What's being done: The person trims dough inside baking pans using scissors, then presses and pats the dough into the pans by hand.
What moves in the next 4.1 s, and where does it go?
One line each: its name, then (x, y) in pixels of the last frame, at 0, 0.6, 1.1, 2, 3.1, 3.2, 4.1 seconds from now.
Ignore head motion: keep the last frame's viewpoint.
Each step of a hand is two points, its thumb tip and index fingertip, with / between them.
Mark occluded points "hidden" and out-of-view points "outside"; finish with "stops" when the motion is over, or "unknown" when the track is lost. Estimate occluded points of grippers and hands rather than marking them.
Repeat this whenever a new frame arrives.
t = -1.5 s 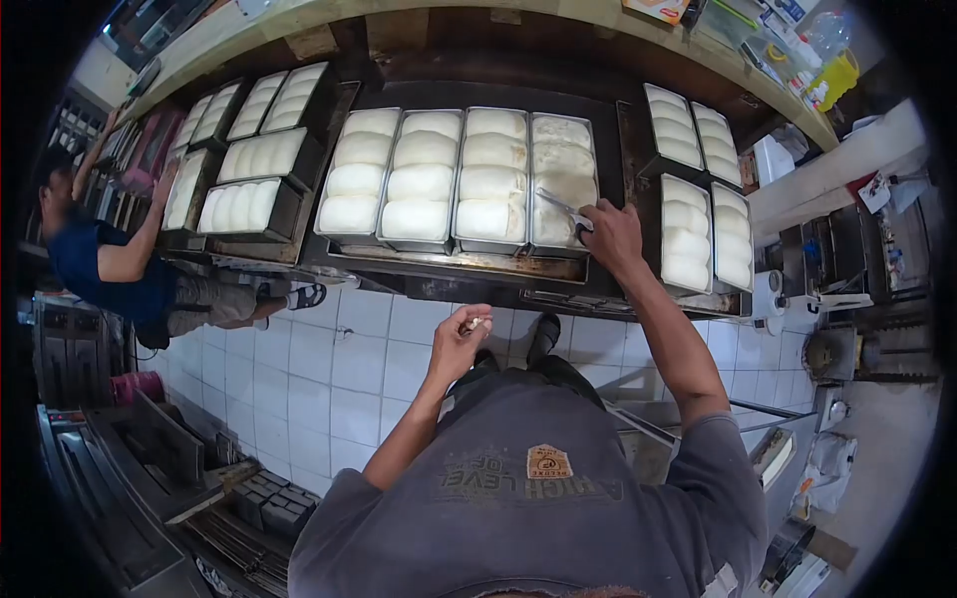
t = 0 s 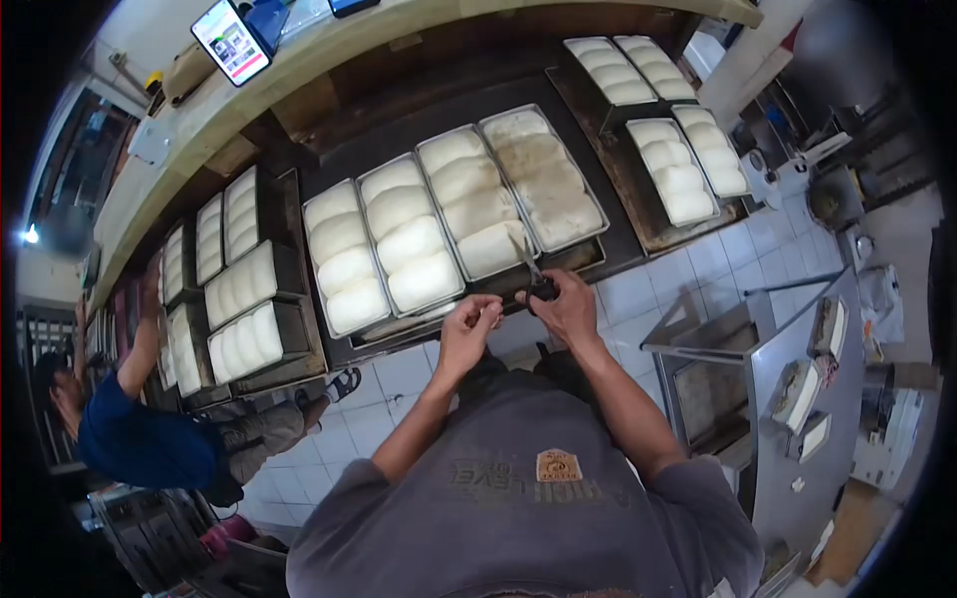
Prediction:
black-handled metal scissors: (531, 265) (535, 270) (528, 257) (530, 239) (520, 230) (520, 232) (515, 209)
small wad of dough trimmings: (492, 312) (475, 312) (467, 284) (492, 210) (451, 244) (452, 244) (448, 220)
left hand: (494, 303)/(498, 298) (478, 311)/(482, 307) (474, 283)/(479, 278) (491, 209)/(495, 200) (455, 246)/(461, 238) (456, 246)/(462, 238) (452, 223)/(457, 213)
right hand: (527, 292)/(546, 272) (527, 296)/(544, 276) (525, 280)/(543, 264) (550, 268)/(556, 239) (507, 251)/(531, 239) (510, 251)/(535, 240) (516, 237)/(531, 224)

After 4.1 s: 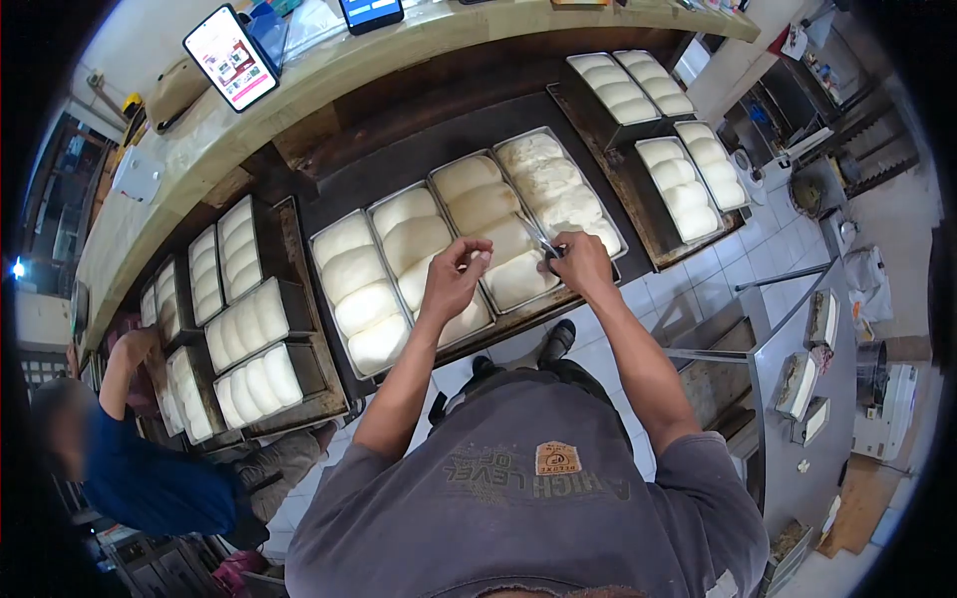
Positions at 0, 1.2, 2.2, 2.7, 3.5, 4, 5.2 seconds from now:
black-handled metal scissors: (541, 239) (537, 226) (529, 223) (521, 209) (522, 206) (521, 208) (554, 198)
left hand: (484, 260)/(487, 248) (470, 250)/(473, 239) (470, 253)/(472, 242) (464, 257)/(466, 245) (460, 258)/(463, 247) (474, 199)/(476, 186) (499, 176)/(501, 171)
right hand: (544, 268)/(557, 253) (527, 249)/(551, 235) (520, 248)/(542, 236) (511, 235)/(536, 225) (512, 232)/(538, 221) (520, 232)/(537, 219) (557, 221)/(555, 207)

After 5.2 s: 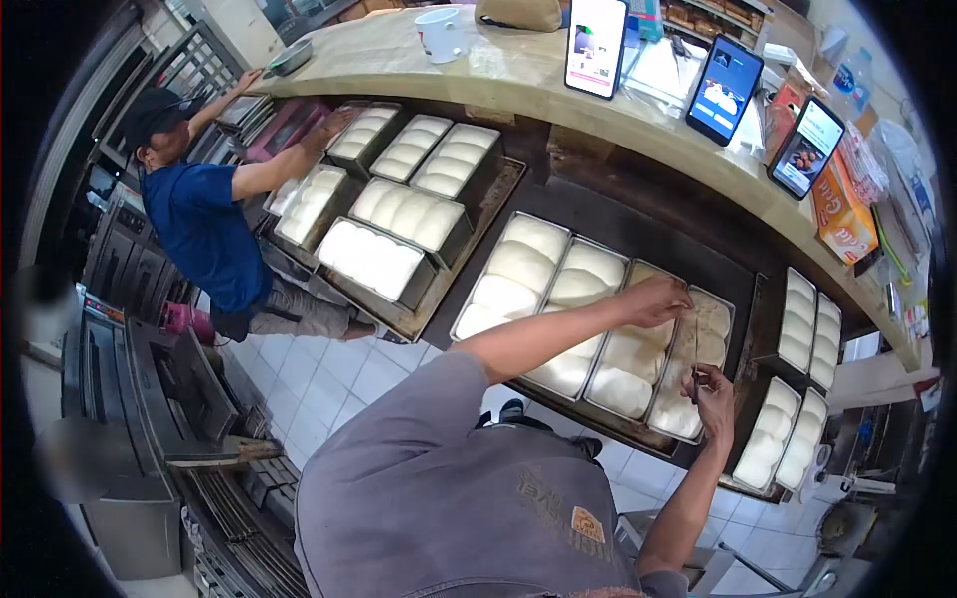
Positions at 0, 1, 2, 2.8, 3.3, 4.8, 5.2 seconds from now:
black-handled metal scissors: (695, 363) (670, 327) (675, 315) stops
left hand: (680, 315)/(685, 312) (573, 362)/(579, 361) (555, 363)/(562, 360) (558, 364)/(564, 361) (562, 361)/(567, 357) (576, 351)/(585, 347) (568, 371)/(576, 368)
right hand: (682, 381)/(690, 369) (653, 338)/(670, 350) (658, 322)/(675, 336) (663, 318)/(680, 333) (668, 325)/(684, 327) stops

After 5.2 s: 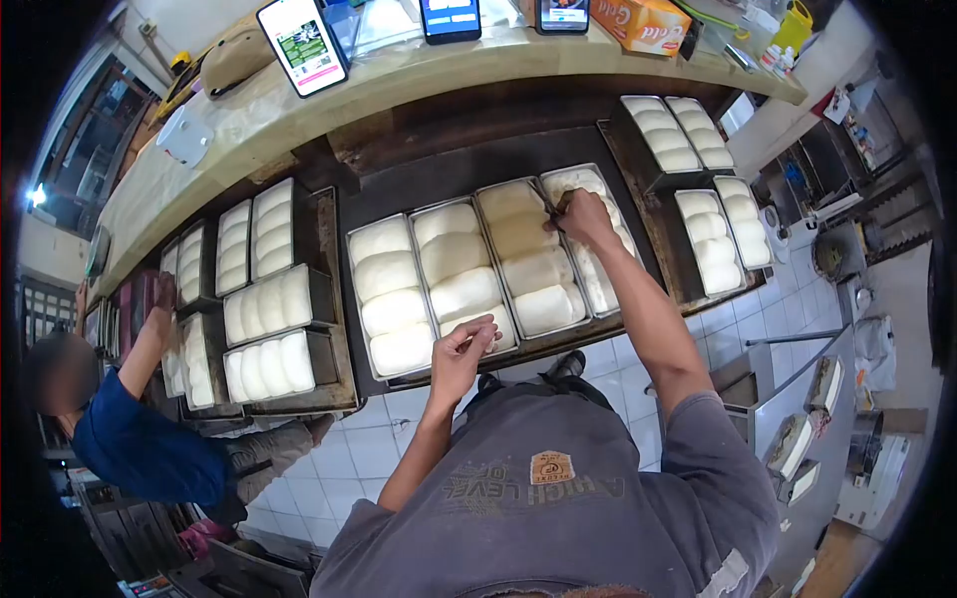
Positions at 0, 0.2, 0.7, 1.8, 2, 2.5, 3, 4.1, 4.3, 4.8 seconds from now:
black-handled metal scissors: (547, 205) (553, 207) (579, 312) (583, 305) (587, 306) (616, 249) (578, 248) (567, 249) (572, 252) (627, 251)
small wad of dough trimmings: hidden hidden hidden hidden hidden hidden (576, 360) (570, 327) (570, 302) (590, 333)
left hand: (486, 333)/(493, 324) (486, 318)/(489, 303) (500, 249)/(507, 245) (526, 181)/(512, 176) (530, 175)/(519, 170) (517, 248)/(525, 237) (561, 352)/(572, 348) (583, 310)/(575, 311) (581, 295)/(567, 292) (615, 289)/(609, 272)
right hand: (549, 229)/(563, 220) (552, 227)/(563, 214) (577, 344)/(588, 323) (578, 332)/(598, 319) (584, 329)/(601, 314) (633, 270)/(630, 244) (592, 222)/(577, 224) (573, 221)/(564, 225) (580, 221)/(572, 226) (653, 244)/(628, 241)

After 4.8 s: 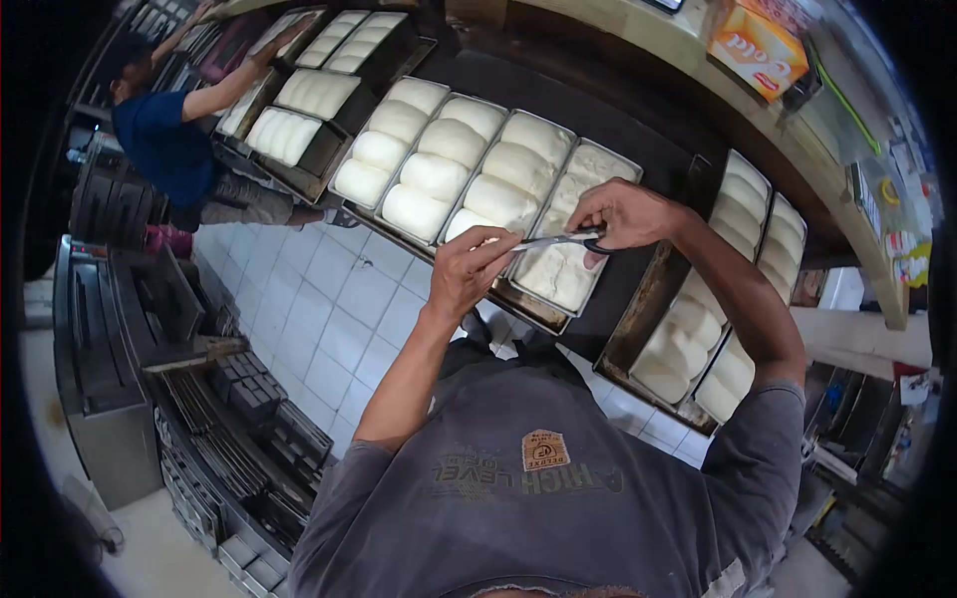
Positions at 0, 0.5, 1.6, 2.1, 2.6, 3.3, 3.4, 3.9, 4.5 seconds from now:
black-handled metal scissors: (562, 239) (576, 353) (621, 253) (619, 244) (618, 242) (624, 266) (626, 267) (621, 251) (626, 244)
small wad of dough trimmings: (474, 278) (467, 317) hidden hidden hidden hidden hidden hidden (606, 187)
left hand: (512, 256)/(518, 235) (467, 294)/(483, 284) (615, 206)/(617, 206) (617, 197)/(617, 202) (618, 202)/(620, 205) (611, 217)/(611, 216) (613, 215)/(614, 212) (617, 210)/(612, 208) (615, 205)/(611, 206)
right hand: (595, 259)/(571, 232) (566, 382)/(570, 353) (609, 282)/(627, 277) (605, 270)/(627, 265) (604, 263)/(622, 255) (610, 296)/(631, 288) (610, 297)/(632, 289) (612, 285)/(629, 273) (618, 279)/(630, 265)

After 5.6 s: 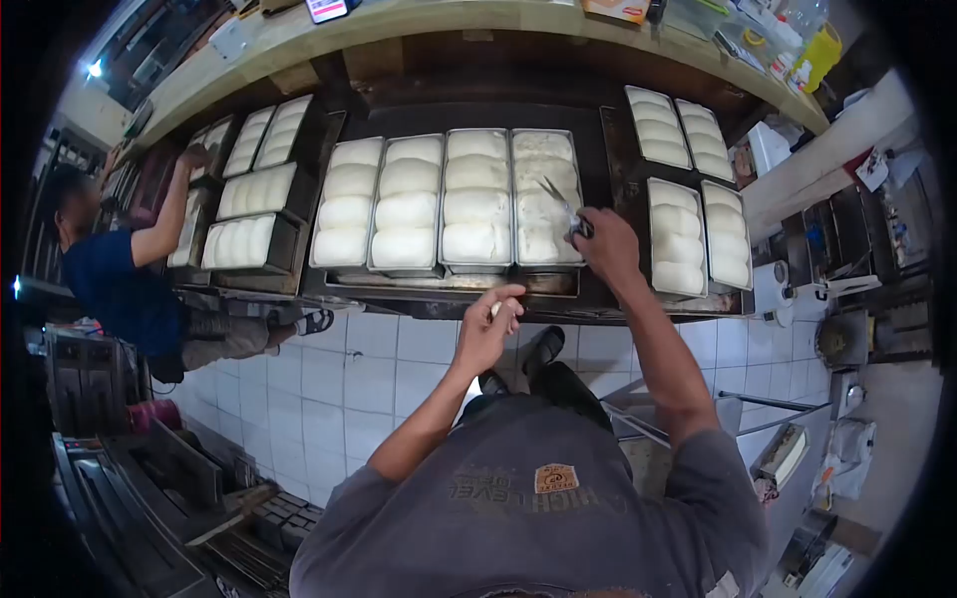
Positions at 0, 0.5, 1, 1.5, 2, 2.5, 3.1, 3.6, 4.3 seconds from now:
black-handled metal scissors: (568, 209) (560, 187) (551, 187) (540, 184) (532, 178) (543, 161) (552, 164) (541, 157) (579, 177)
left hand: (514, 298)/(525, 295) (517, 165)/(515, 155) (522, 164)/(524, 161) (518, 162)/(519, 162) (518, 163)/(521, 162) (509, 136)/(511, 136) (520, 148)/(520, 146) (519, 144)/(521, 141) (536, 136)/(531, 131)
right hand: (578, 239)/(583, 217) (575, 213)/(582, 197) (565, 208)/(571, 195) (551, 205)/(557, 195) (538, 195)/(543, 189) (548, 183)/(557, 177) (563, 181)/(571, 171) (548, 170)/(551, 161) (575, 187)/(588, 185)

